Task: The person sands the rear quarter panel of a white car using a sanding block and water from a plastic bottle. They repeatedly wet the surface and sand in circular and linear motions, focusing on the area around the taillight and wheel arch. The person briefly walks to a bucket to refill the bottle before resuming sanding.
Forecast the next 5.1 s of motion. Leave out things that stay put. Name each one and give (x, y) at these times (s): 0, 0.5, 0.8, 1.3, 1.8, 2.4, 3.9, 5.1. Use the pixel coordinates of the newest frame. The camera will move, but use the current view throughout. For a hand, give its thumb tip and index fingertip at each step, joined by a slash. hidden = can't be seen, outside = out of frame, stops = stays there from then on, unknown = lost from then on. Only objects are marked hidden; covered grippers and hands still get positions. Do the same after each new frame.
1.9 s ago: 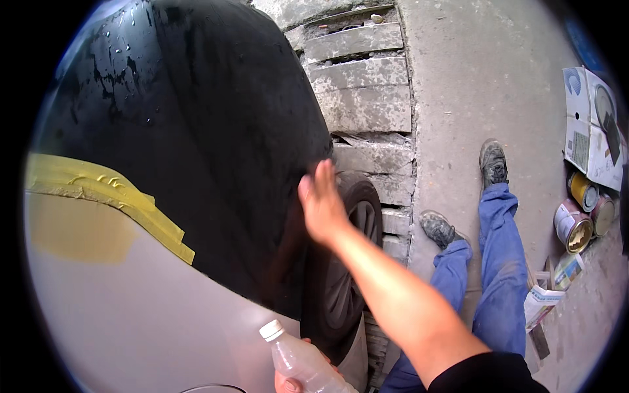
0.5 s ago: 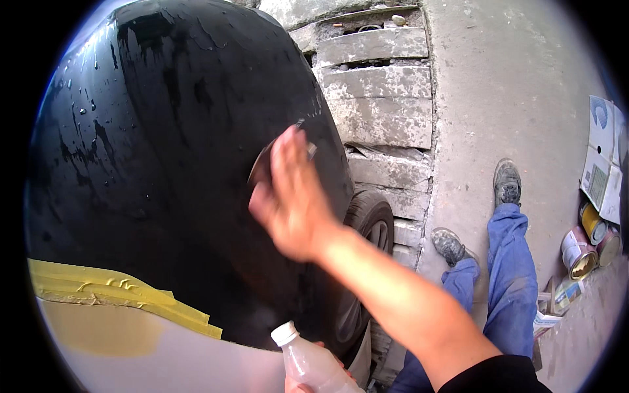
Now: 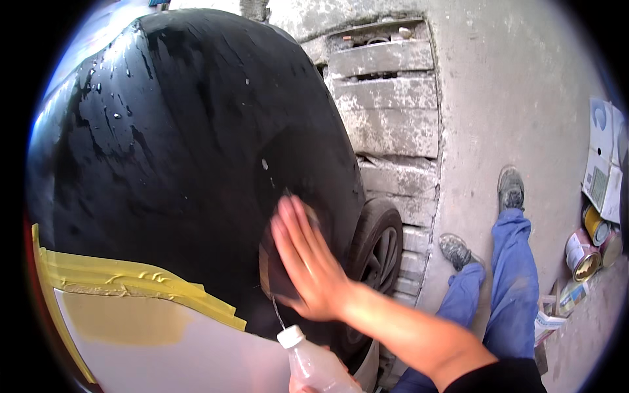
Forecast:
clear plastic bottle with white cap: (320, 371) (316, 373) (319, 367) (320, 357) (335, 355) (340, 354) (379, 330) (419, 302)
sanding block with dark sandpaper: (285, 251) (304, 275) (218, 146) (269, 181) (336, 190) (332, 234) (400, 281) (412, 278)
left hand: (303, 388)/(318, 348) (301, 392)/(318, 351) (303, 388)/(320, 347) (307, 377)/(330, 338) (321, 371)/(341, 338) (330, 371)/(344, 337) (345, 309)/(353, 296) (336, 179)/(331, 133)
right hand: (274, 281)/(285, 214) (286, 289)/(295, 229) (217, 204)/(235, 119) (258, 209)/(283, 140) (318, 204)/(337, 162) (317, 239)/(344, 200) (396, 295)/(382, 268) (419, 296)/(411, 258)

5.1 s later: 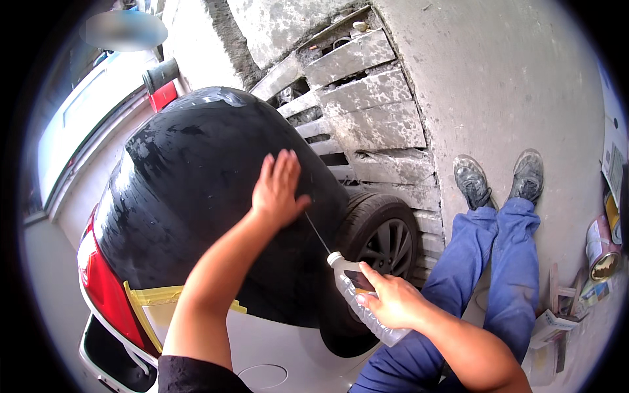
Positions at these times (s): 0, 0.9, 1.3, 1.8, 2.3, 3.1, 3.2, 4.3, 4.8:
clear plastic bottle with white cap: (366, 301) (370, 291) (373, 289) (375, 284) (376, 286) (378, 283) (378, 283) (378, 295) (363, 292)
sanding block with dark sandpaper: (361, 282) (366, 271) (367, 271) (370, 265) (369, 269) (372, 266) (372, 266) (362, 278) (351, 277)
left hand: (310, 201)/(299, 166) (342, 184)/(327, 167) (351, 160)/(348, 162) (358, 52)/(320, 28) (332, 175)/(333, 172) (353, 169)/(352, 168) (357, 164)/(356, 164) (349, 215)/(341, 190) (282, 120)/(262, 101)
right hand: (362, 297)/(367, 264) (364, 285)/(376, 258) (365, 284)/(379, 258) (368, 280)/(381, 250) (368, 281)/(380, 253) (371, 280)/(385, 250) (371, 280)/(385, 249) (366, 289)/(371, 260) (356, 292)/(362, 257)

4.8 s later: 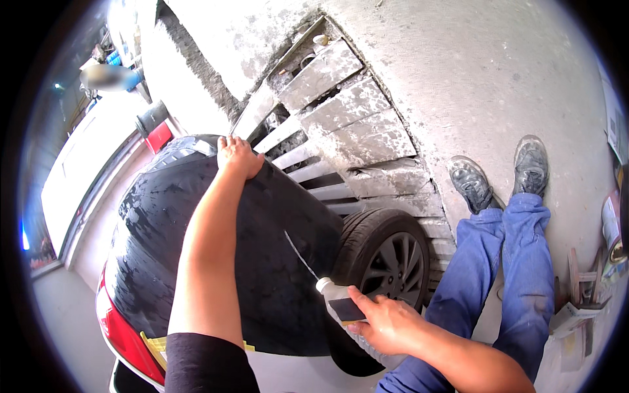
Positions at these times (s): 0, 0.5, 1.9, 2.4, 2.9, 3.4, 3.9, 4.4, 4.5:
clear plastic bottle with white cap: (361, 324) (363, 322) (372, 326) (368, 324) (382, 329) (377, 331) (378, 345) (371, 375) (378, 376)
sanding block with dark sandpaper: (347, 310) (349, 306) (356, 309) (356, 308) (364, 310) (361, 314) (362, 327) (361, 358) (367, 358)
left hand: (263, 156)/(241, 139) (306, 217)/(292, 185) (339, 226)/(325, 204) (320, 196)/(298, 181) (343, 265)/(346, 240) (343, 233)/(342, 217) (332, 311)/(333, 286) (307, 300)/(287, 269) (331, 320)/(317, 291)
right hand: (353, 326)/(358, 289) (351, 323)/(356, 286) (357, 325)/(363, 292) (360, 322)/(366, 291) (368, 324)/(374, 297) (365, 328)/(369, 300) (361, 343)/(368, 311) (357, 375)/(361, 339) (362, 376)/(368, 341)

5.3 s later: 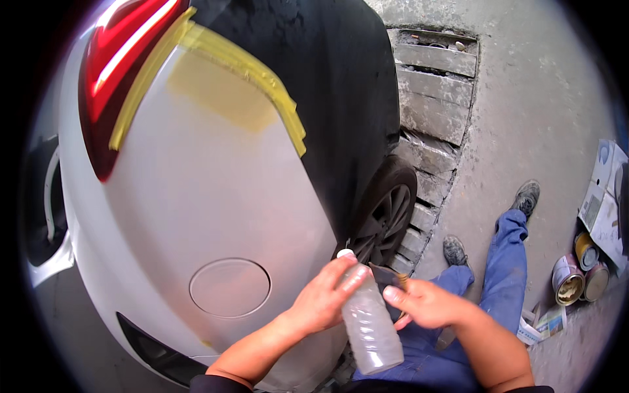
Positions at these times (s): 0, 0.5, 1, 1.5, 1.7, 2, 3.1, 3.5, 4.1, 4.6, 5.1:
clear plastic bottle with white cap: (368, 316) (171, 311) (178, 278) (172, 279) (178, 281) (188, 278) (190, 276) (193, 273) (191, 271) (177, 259) (173, 265)
sanding block with dark sandpaper: (389, 285) (340, 241) (331, 258) (337, 224) (320, 259) (329, 237) (318, 186) (308, 187) (321, 225) (320, 141) (315, 127)
left hand: (351, 307)/(358, 270) (197, 344)/(145, 261) (180, 321)/(148, 223) (169, 318)/(148, 236) (163, 298)/(151, 253) (165, 275)/(163, 260) (181, 316)/(155, 246) (202, 343)/(159, 254) (203, 328)/(143, 248) (181, 304)/(135, 231) (186, 307)/(154, 254)
right hand: (386, 288)/(375, 269) (340, 245)/(346, 217) (316, 261)/(335, 230) (313, 236)/(347, 210) (300, 258)/(338, 233) (309, 235)/(347, 212) (297, 216)/(330, 166) (300, 209)/(310, 164) (314, 230)/(320, 193) (327, 162)/(309, 134) (327, 144)/(301, 122)

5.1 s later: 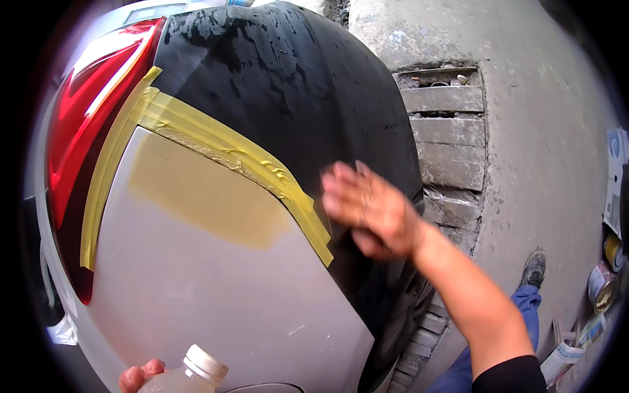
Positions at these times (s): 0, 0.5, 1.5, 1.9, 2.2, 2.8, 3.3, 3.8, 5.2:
clear plastic bottle with white cap: (185, 379) (151, 379) (193, 381) (181, 386) (197, 389) (212, 391) outside outside outside
sanding block with dark sandpaper: (344, 208) (319, 160) (292, 114) (301, 105) (360, 267) (341, 197) (353, 299) (337, 292) (357, 350)
left hand: outside/(158, 365) outside/(105, 373) (112, 387)/(126, 349) outside/(122, 367) outside/(132, 370) outside/(155, 385) outside outside/(177, 390) outside/(168, 384)
right hand: (359, 227)/(326, 204) (330, 179)/(295, 143) (293, 168)/(286, 98) (291, 153)/(303, 90) (339, 277)/(357, 216) (328, 227)/(349, 163) (342, 321)/(355, 271) (326, 318)/(339, 265) (340, 358)/(372, 320)

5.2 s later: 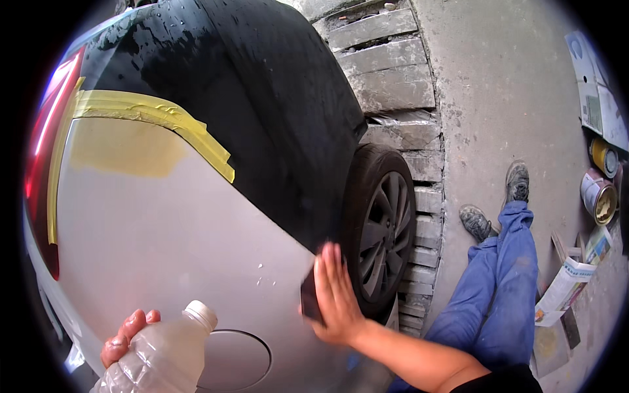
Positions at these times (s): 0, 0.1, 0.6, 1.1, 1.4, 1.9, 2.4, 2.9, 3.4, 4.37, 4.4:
clear plastic bottle with white cap: (157, 359) (159, 356) (163, 358) (166, 359) (167, 359) (156, 358) (165, 367) (171, 371) stops
sanding block with dark sandpaper: (317, 290) (319, 228) (318, 288) (320, 282) (324, 275) (396, 139) (329, 245) (267, 192) (275, 210) (329, 252) (333, 254)
right hand: (305, 302)/(323, 253) (297, 266)/(326, 213) (297, 297)/(327, 249) (299, 289)/(331, 245) (306, 280)/(334, 238) (382, 145)/(392, 143) (317, 244)/(328, 236) (258, 200)/(276, 198) (266, 213)/(277, 204) (323, 258)/(332, 251) (325, 259)/(333, 252)

